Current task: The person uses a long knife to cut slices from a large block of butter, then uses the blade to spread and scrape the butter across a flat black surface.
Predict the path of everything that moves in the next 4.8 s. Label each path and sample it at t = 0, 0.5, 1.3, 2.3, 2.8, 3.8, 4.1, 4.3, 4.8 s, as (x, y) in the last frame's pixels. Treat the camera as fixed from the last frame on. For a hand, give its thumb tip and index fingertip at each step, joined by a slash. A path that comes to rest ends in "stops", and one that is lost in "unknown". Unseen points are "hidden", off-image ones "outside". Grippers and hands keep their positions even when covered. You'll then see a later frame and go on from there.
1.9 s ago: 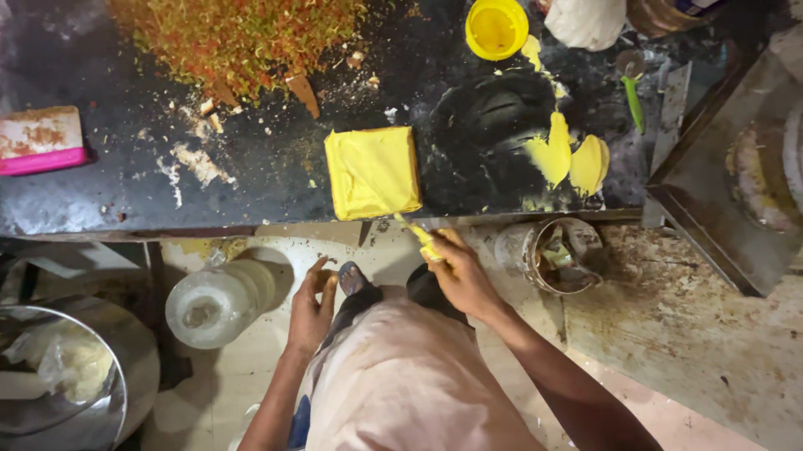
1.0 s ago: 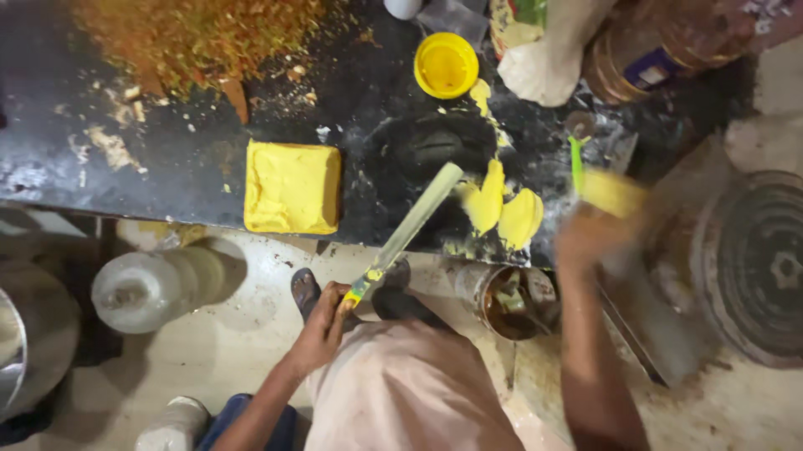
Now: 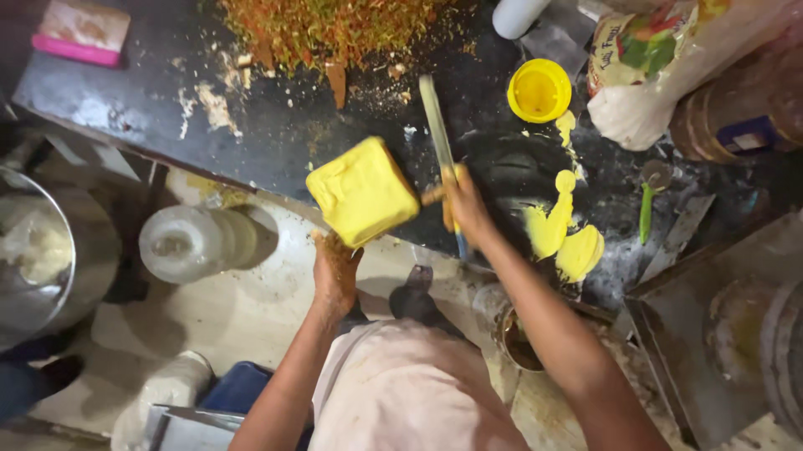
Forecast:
long knife with yellow-banded handle: (445, 160) (422, 187) (383, 214) (503, 236) (517, 197) (366, 147) (363, 151) (364, 166) (399, 217)
square yellow butter block: (363, 192) (361, 195) (361, 195) (364, 181) (364, 181) (329, 182) (328, 186) (331, 183) (339, 177)
left hand: (312, 234)/(340, 222) (292, 213)/(330, 209) (289, 212)/(333, 209) (431, 286)/(434, 270) (461, 271)/(464, 266) (302, 230)/(321, 219) (307, 236)/(317, 224) stops
right hand: (447, 174)/(445, 174) (431, 235)/(433, 214) (406, 262)/(403, 240) (568, 208)/(569, 194) (488, 250)/(493, 221) (403, 177)/(394, 163) (400, 177)/(390, 164) (407, 190)/(389, 172) (442, 243)/(430, 222)

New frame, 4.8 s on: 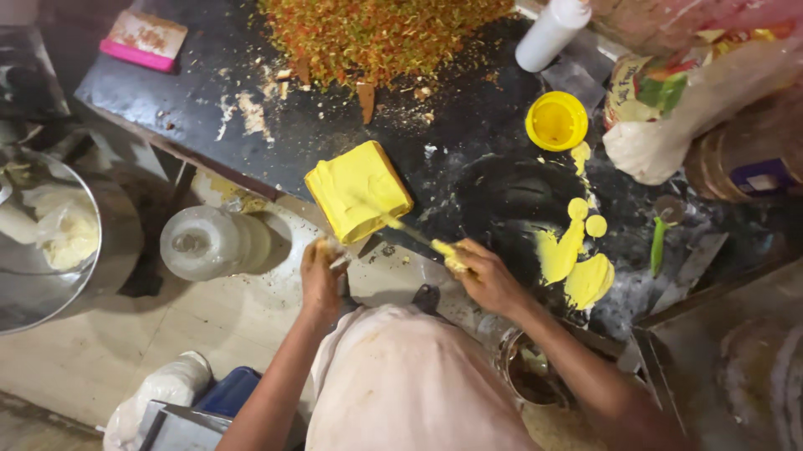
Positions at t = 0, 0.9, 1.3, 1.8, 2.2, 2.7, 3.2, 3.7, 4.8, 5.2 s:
long knife with yellow-banded handle: (414, 234) (450, 253) (494, 204) (419, 182) (366, 159) (359, 166) (352, 239) (463, 195) (478, 202) (384, 170)
square yellow butter block: (359, 190) (359, 190) (359, 190) (344, 199) (328, 189) (325, 195) (323, 192) (343, 183) stops
left hand: (326, 245)/(335, 238) (420, 309)/(417, 303) (427, 277)/(441, 278) (289, 247)/(310, 238) (276, 232)/(298, 218) (275, 234)/(303, 219) (276, 234)/(302, 222) (434, 272)/(438, 261) (440, 277)/(446, 270) (310, 242)/(326, 243)
right hand: (454, 263)/(443, 243) (675, 268)/(683, 256) (473, 248)/(470, 227) (447, 217)/(441, 201) (401, 186)/(389, 172) (394, 190)/(382, 178) (402, 252)/(386, 243) (459, 222)/(458, 213) (465, 261)/(463, 238) (421, 206)/(410, 184)

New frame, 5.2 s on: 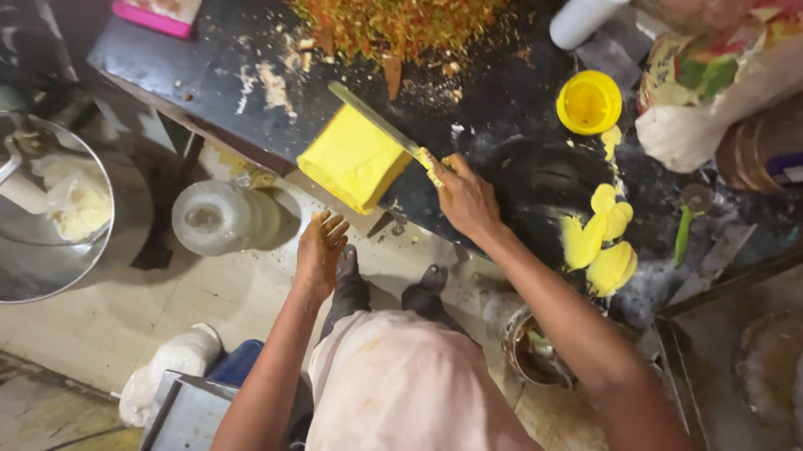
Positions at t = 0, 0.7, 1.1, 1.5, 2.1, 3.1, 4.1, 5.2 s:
long knife with yellow-banded handle: (404, 142) (389, 134) (378, 159) (361, 183) (411, 171) (499, 153) (352, 192) (529, 210)
left hand: (321, 215)/(337, 216) (303, 186)/(333, 187) (303, 185)/(335, 186) (298, 187)/(333, 189) (346, 220)/(355, 221) (459, 234)/(462, 231) (310, 277)/(305, 265) (459, 268)/(457, 257)
right hand: (441, 181)/(431, 158) (430, 179)/(415, 152) (420, 197)/(405, 176) (406, 219)/(391, 199) (404, 222)/(399, 212) (570, 218)/(583, 195) (396, 218)/(365, 194) (536, 214)/(534, 202)

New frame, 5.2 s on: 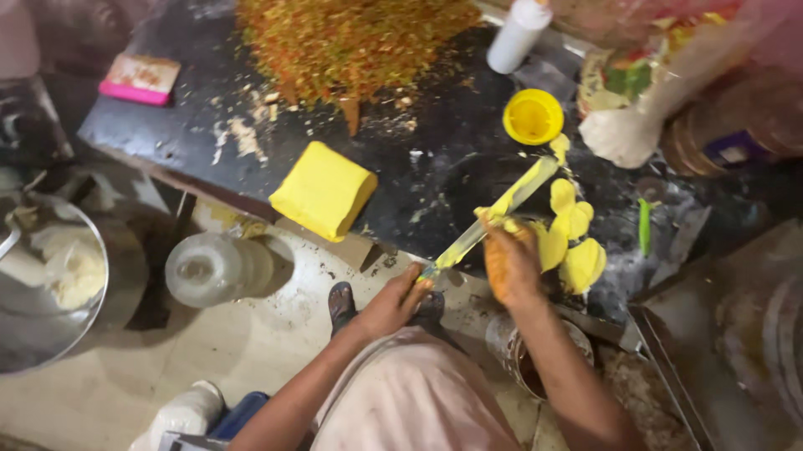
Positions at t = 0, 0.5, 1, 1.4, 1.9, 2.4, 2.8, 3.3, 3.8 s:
long knife with yellow-banded handle: (484, 223) (465, 218) (449, 221) (385, 214) (370, 202) (376, 231) (408, 273) (480, 248) (431, 222)
square yellow butter block: (324, 190) (324, 190) (336, 185) (332, 188) (333, 192) (331, 191) (346, 185) stops
left hand: (426, 284)/(426, 275) (440, 281)/(433, 274) (258, 208)/(294, 209) (260, 214)/(320, 227) (275, 216)/(324, 235) (282, 215)/(328, 238) (289, 222)/(331, 247) (411, 304)/(415, 303) (386, 295)/(389, 286)
right hand: (490, 226)/(487, 215) (553, 276)/(563, 267) (441, 268)/(441, 259) (382, 265)/(391, 236) (374, 250)/(381, 215) (374, 282)/(382, 253) (398, 319)/(406, 298) (459, 264)/(462, 257) (575, 251)/(587, 241)

